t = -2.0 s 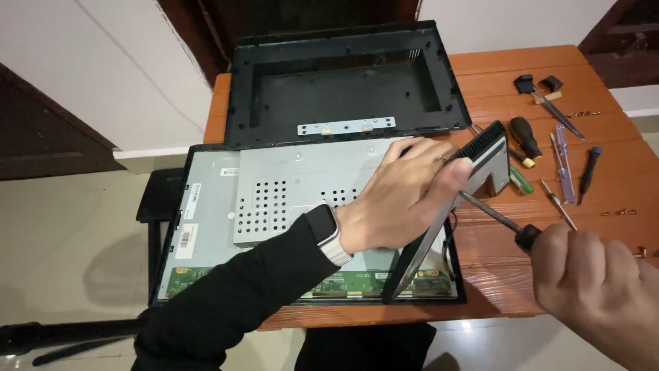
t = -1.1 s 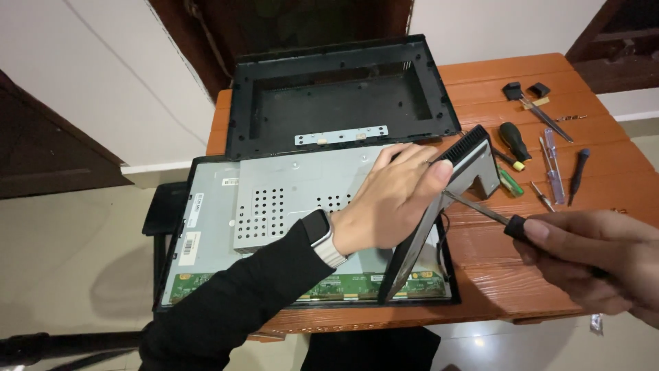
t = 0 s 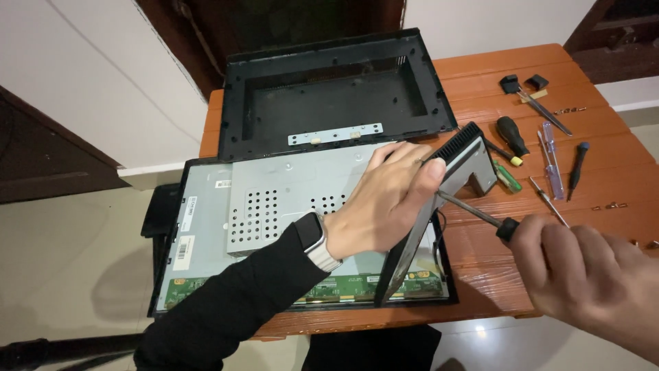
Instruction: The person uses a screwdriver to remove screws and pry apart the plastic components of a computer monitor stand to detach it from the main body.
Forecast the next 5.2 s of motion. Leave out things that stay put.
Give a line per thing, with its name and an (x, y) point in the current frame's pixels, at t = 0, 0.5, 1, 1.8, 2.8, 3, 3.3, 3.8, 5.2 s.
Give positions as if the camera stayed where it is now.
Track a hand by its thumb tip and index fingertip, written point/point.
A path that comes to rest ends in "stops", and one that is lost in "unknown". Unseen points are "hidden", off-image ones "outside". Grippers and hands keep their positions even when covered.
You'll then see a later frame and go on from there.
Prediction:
left hand: (435, 164)/(421, 196) (434, 163)/(418, 193) (437, 165)/(420, 196) (435, 166)/(436, 192) (436, 165)/(428, 193) (438, 166)/(442, 190) (436, 167)/(449, 180) (435, 167)/(419, 199) (438, 166)/(443, 189)
right hand: (531, 230)/(556, 238) (528, 217)/(543, 223) (523, 228)/(542, 266) (507, 241)/(549, 259) (524, 222)/(503, 233) (516, 223)/(512, 243) (512, 222)/(518, 276) (516, 238)/(537, 256) (531, 230)/(524, 256)

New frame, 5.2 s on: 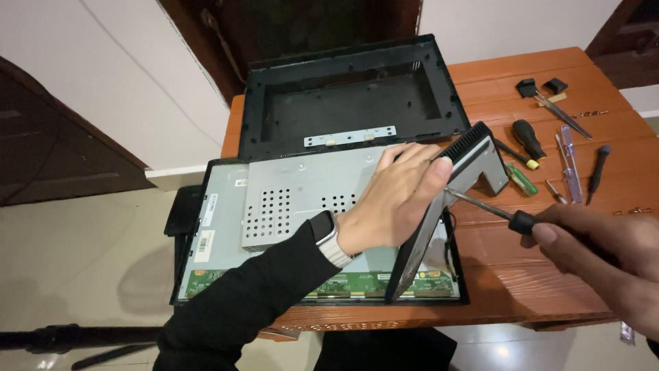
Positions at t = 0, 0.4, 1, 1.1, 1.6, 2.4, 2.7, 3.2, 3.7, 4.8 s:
left hand: (442, 161)/(450, 186) (440, 161)/(432, 192) (441, 159)/(444, 184) (441, 158)/(438, 188) (439, 154)/(436, 187) (443, 158)/(446, 186) (441, 157)/(436, 189) (442, 158)/(437, 191) (443, 158)/(446, 187) (444, 157)/(445, 186)
right hand: (541, 228)/(534, 255) (548, 236)/(535, 224) (519, 232)/(558, 233) (546, 222)/(567, 230) (536, 223)/(562, 214) (546, 237)/(545, 228) (546, 228)/(546, 259) (538, 245)/(549, 232) (536, 251)/(552, 232) (542, 234)/(541, 268)

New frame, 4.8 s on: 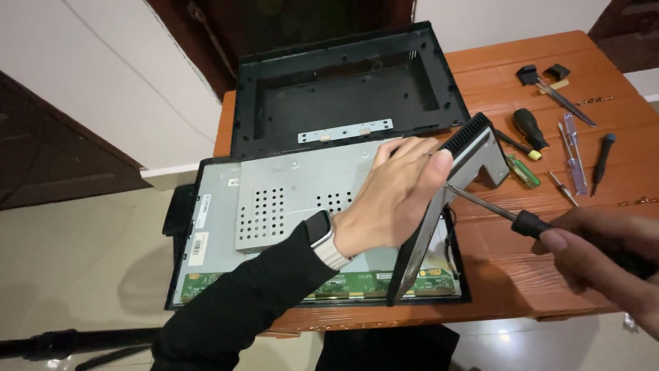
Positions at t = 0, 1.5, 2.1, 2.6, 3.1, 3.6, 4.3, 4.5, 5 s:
long black-handled screwdriver: (526, 223) (522, 219) (522, 221) (519, 223) (525, 214) (527, 216) (567, 209) (597, 197) (650, 178)
left hand: (442, 154)/(444, 184) (446, 157)/(460, 171) (447, 156)/(453, 178) (451, 153)/(451, 182) (450, 152)/(446, 184) (447, 152)/(445, 185) (445, 156)/(447, 181) (444, 156)/(442, 185) (449, 160)/(439, 186)
right hand: (546, 231)/(545, 266) (561, 212)/(555, 263) (536, 233)/(531, 242) (537, 230)/(559, 233) (552, 205)/(570, 216) (542, 217)/(573, 230) (569, 215)/(585, 200) (583, 213)/(600, 194) outside

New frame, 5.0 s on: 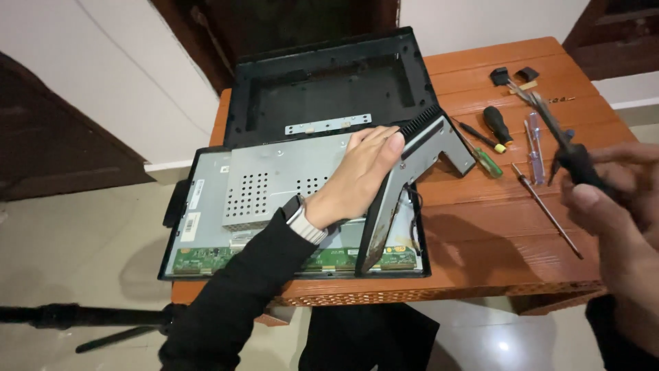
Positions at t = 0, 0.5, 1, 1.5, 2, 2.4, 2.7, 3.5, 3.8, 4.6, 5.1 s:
long black-handled screwdriver: (573, 158) (496, 194) (488, 198) (477, 192) (476, 191) (471, 193) (473, 192) (470, 192) (470, 192) (468, 199) (477, 187)
left hand: (398, 139)/(397, 165) (386, 142)/(423, 131) (386, 147)/(408, 126) (387, 152)/(414, 132) stops
right hand: (579, 188)/(590, 157) (511, 202)/(516, 191) (533, 213)/(514, 191) (518, 210)/(508, 187) (517, 206)/(505, 187) (506, 208)/(503, 190) (505, 197)/(509, 214) (508, 198)/(503, 207) (510, 203)/(522, 201) (491, 224)/(499, 197) (501, 201)/(499, 196)

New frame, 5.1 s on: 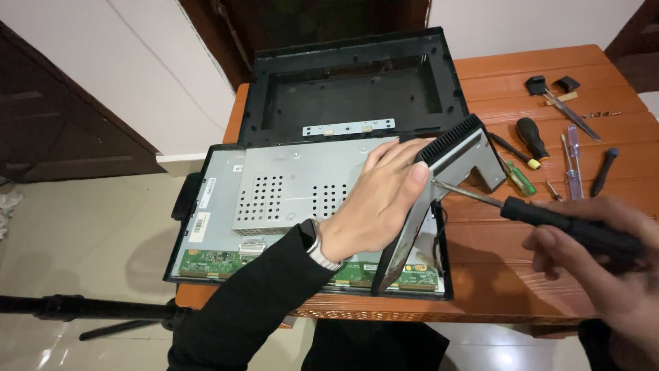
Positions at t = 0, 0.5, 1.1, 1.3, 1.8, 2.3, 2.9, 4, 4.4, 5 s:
left hand: (421, 169)/(448, 145) (421, 170)/(452, 148) (423, 168)/(449, 149) (424, 169)/(454, 150) (426, 170)/(455, 165) (426, 171)/(456, 151) (424, 170)/(452, 179) (426, 169)/(454, 176) (426, 170)/(450, 188) (427, 170)/(439, 203)
right hand: (543, 228)/(538, 221) (519, 230)/(526, 226) (527, 240)/(532, 212) (529, 248)/(543, 213) (547, 243)/(537, 231) (549, 237)/(546, 234) (547, 234)/(549, 221) (574, 219)/(551, 206) (514, 257)/(543, 197) (538, 254)/(546, 196)

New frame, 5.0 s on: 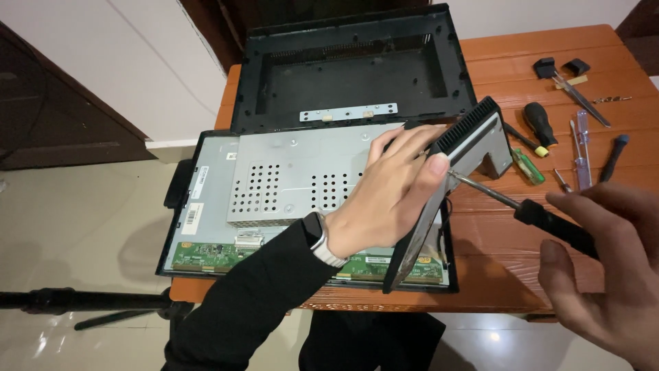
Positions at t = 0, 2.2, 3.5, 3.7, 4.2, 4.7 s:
left hand: (439, 161)/(446, 195) (440, 162)/(465, 139) (435, 167)/(450, 192) (438, 166)/(449, 192) (438, 163)/(456, 180) (438, 164)/(451, 191)
right hand: (549, 249)/(561, 188) (618, 239)/(636, 290) (523, 239)/(544, 218) (539, 243)/(555, 209) (528, 243)/(572, 183) (544, 217)/(559, 208)

